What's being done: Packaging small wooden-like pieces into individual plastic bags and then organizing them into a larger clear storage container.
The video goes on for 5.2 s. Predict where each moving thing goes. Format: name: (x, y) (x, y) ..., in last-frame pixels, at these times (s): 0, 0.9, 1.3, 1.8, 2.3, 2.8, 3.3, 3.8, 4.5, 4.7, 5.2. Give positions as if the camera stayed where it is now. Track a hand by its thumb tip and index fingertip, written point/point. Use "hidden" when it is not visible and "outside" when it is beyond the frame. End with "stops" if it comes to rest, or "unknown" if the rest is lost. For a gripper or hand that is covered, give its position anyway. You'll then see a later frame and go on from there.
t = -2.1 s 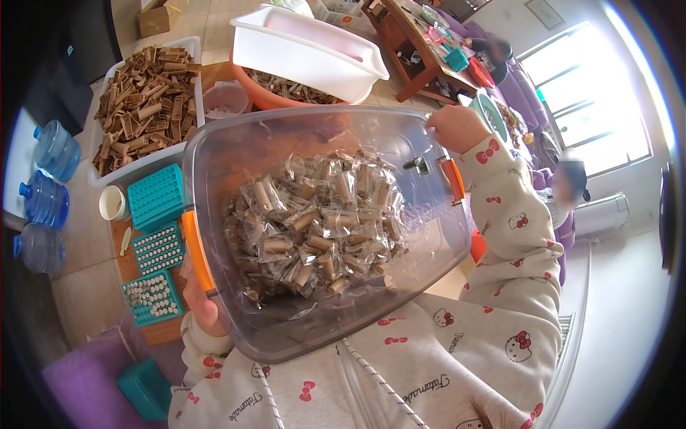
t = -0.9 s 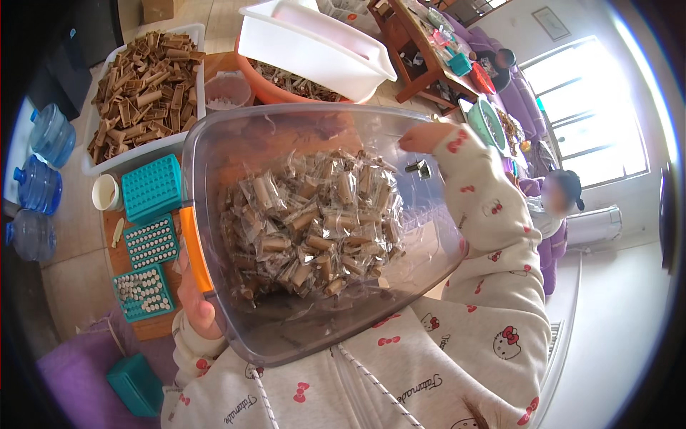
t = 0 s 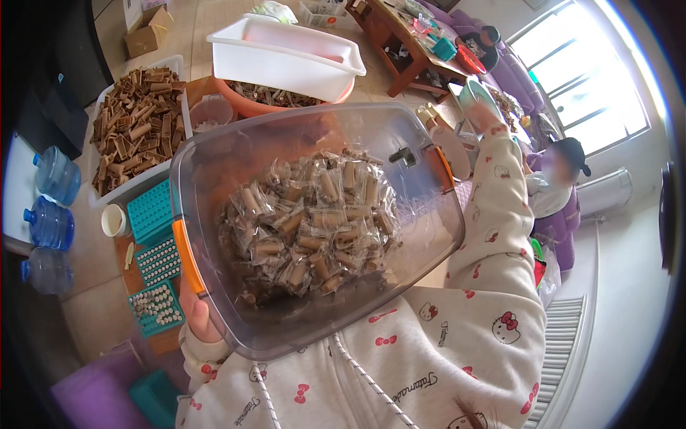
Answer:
clear storage bin with orange latches: (316, 225) (315, 226) (311, 225) (303, 226) (300, 227) (303, 227) (305, 226) (308, 226) (315, 224) stops
white rectangular plastic tub: (285, 60) (285, 60) (285, 60) (285, 60) (285, 60) (285, 60) (285, 60) (285, 60) (279, 56) (291, 64) (262, 76)
bagged brown pieces: hidden hidden hidden hidden hidden hidden hidden (343, 182) (307, 48) (316, 76) (295, 87)
right hand: (476, 101)/(472, 99) (451, 109)/(455, 103) (365, 126)/(354, 84) (339, 151)/(342, 148) (352, 138)/(356, 143) (353, 155)/(346, 150) (468, 86)/(464, 80) (359, 180)/(337, 176) (304, 57)/(307, 52) (315, 79)/(312, 71) (315, 120)/(301, 104)

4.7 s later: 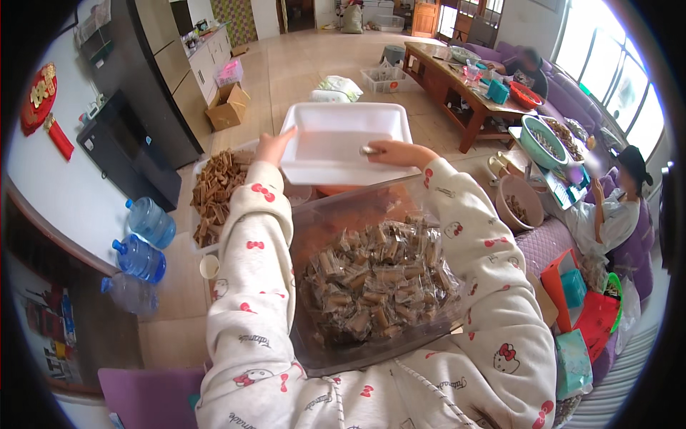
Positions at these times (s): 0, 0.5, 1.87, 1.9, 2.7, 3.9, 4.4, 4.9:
white rectangular plastic tub: (346, 144) (326, 156) (334, 151) stops
bagged brown pieces: (370, 150) (349, 167) hidden hidden hidden hidden hidden hidden
left hand: (294, 128)/(269, 136) (270, 177)/(258, 172) (274, 164)/(265, 158) (275, 164)/(265, 158) (278, 160)/(263, 152) (281, 158)/(267, 152) (280, 158)/(266, 152) (276, 161)/(262, 155)
right hand: (369, 154)/(367, 146) (369, 193)/(358, 180) (383, 169)/(381, 141) (383, 176)/(378, 146) (382, 146)/(383, 111) (374, 217)/(375, 210) (415, 265)/(407, 259) (430, 229)/(430, 230)

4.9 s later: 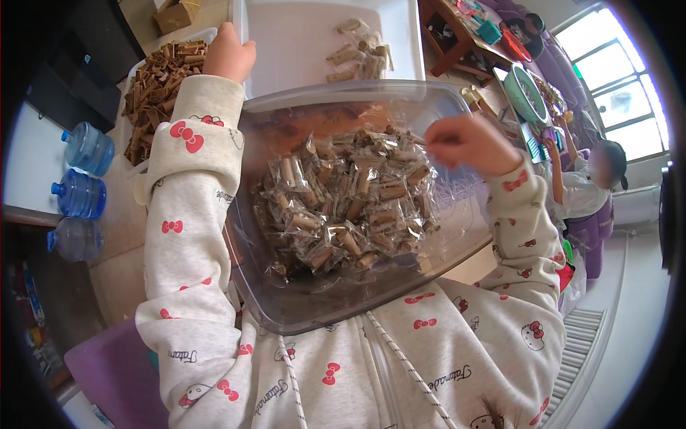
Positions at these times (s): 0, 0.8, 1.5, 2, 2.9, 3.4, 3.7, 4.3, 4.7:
bagged brown pieces: hidden hidden hidden hidden hidden hidden (295, 174) (313, 147) hidden
left hand: (250, 40)/(232, 33) (255, 37)/(237, 30) (254, 38)/(237, 30) (255, 38)/(238, 31) (260, 39)/(245, 33) (265, 37)/(245, 31) (260, 40)/(245, 33) (266, 38)/(246, 33) (265, 37)/(245, 31)
right hand: (435, 151)/(433, 151) (399, 196)/(366, 185) (376, 78)/(368, 45) (386, 182)/(358, 164) (344, 158)/(328, 156) (294, 168)/(290, 143) (306, 187)/(289, 165) (344, 137)/(334, 128) (313, 142)/(306, 118)

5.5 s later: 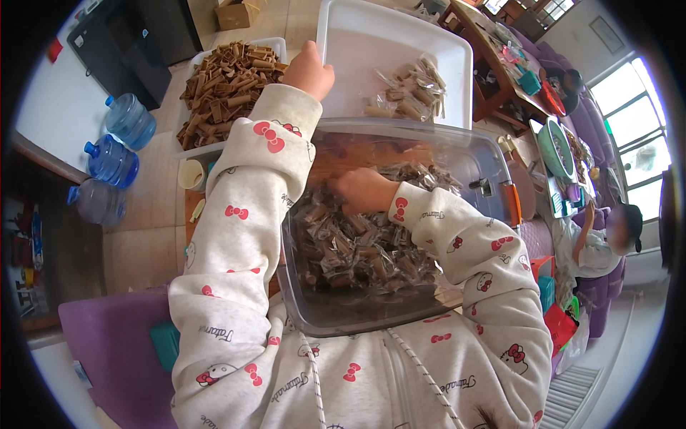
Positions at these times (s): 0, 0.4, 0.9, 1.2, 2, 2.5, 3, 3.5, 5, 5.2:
white rectangular plastic tub: (394, 69) (397, 67) (393, 68) (391, 58) (377, 57) (376, 57) (376, 57) (377, 57) (377, 58) (387, 64)
bagged brown pieces: (330, 197) (319, 199) (316, 198) (313, 196) (313, 195) (312, 195) (312, 195) hidden (383, 136) (412, 66)
left hand: (330, 66)/(310, 54) (328, 64)/(313, 49) (321, 58)/(309, 50) (321, 49)/(308, 40) (308, 49)/(294, 41) (308, 51)/(294, 41) (307, 50)/(293, 41) (307, 49)/(294, 39) (309, 49)/(296, 38) (314, 50)/(301, 39)
right hand: (348, 204)/(334, 184) (340, 212)/(327, 194) (338, 212)/(326, 196) (336, 212)/(320, 188) stops

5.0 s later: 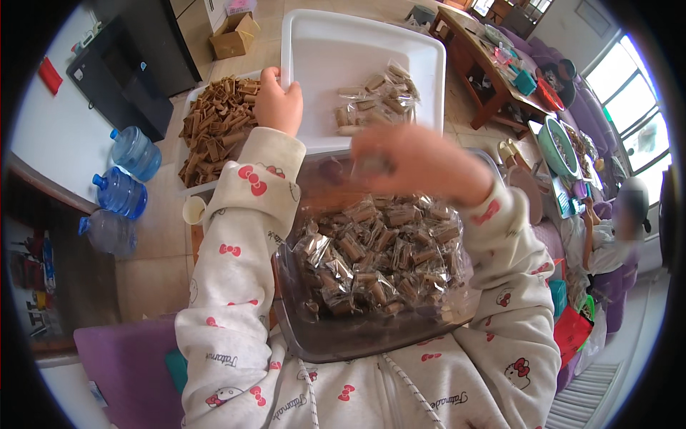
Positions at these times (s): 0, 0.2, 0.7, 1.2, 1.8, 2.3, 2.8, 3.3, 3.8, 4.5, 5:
white rectangular plastic tub: (363, 84) (374, 88) (383, 94) (382, 99) (387, 100) (382, 100) (381, 101) (378, 99) (383, 101) (379, 101) (385, 100)
bagged brown pieces: (370, 167) (396, 90) hidden hidden hidden hidden hidden hidden hidden hidden hidden
bagged brown pieces: hidden hidden hidden hidden hidden hidden (319, 258) (378, 201) hidden hidden hidden
bagged brown pieces: hidden hidden hidden hidden hidden hidden hidden hidden (320, 270) (351, 195) hidden
left hand: (296, 82)/(283, 71) (301, 82)/(288, 71) (310, 84)/(298, 75) (315, 94)/(300, 83) (317, 92)/(301, 82) (314, 95)/(300, 83) (315, 95)/(301, 83) (316, 96)/(299, 85) (314, 95)/(303, 84) stops
right hand: (371, 180)/(362, 157) (382, 87)/(388, 64) (333, 261)/(315, 229) (351, 237)/(334, 223) (348, 240)/(357, 216) (373, 171)/(366, 153) (327, 270)/(318, 237) (381, 220)/(357, 195) (332, 280)/(321, 259) (341, 208)/(338, 192) (332, 262)/(321, 236)

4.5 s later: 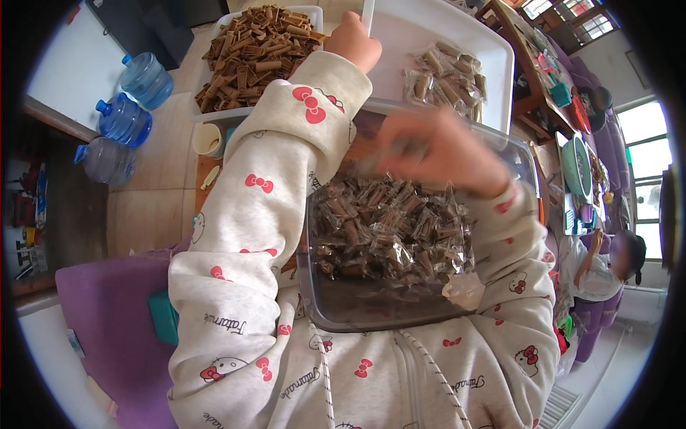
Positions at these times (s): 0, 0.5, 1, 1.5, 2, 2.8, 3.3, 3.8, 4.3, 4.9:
bagged brown pieces: hidden hidden (339, 189) (346, 170) (445, 53) hidden hidden hidden hidden hidden
right hand: (390, 162)/(391, 143) (357, 218)/(349, 187) (347, 205)/(343, 178) (344, 174)/(334, 162) (446, 27)/(467, 5) (437, 98)/(438, 67) (370, 194)/(356, 160) (395, 185)/(375, 169) (408, 84)/(415, 60) (359, 180)/(366, 168)

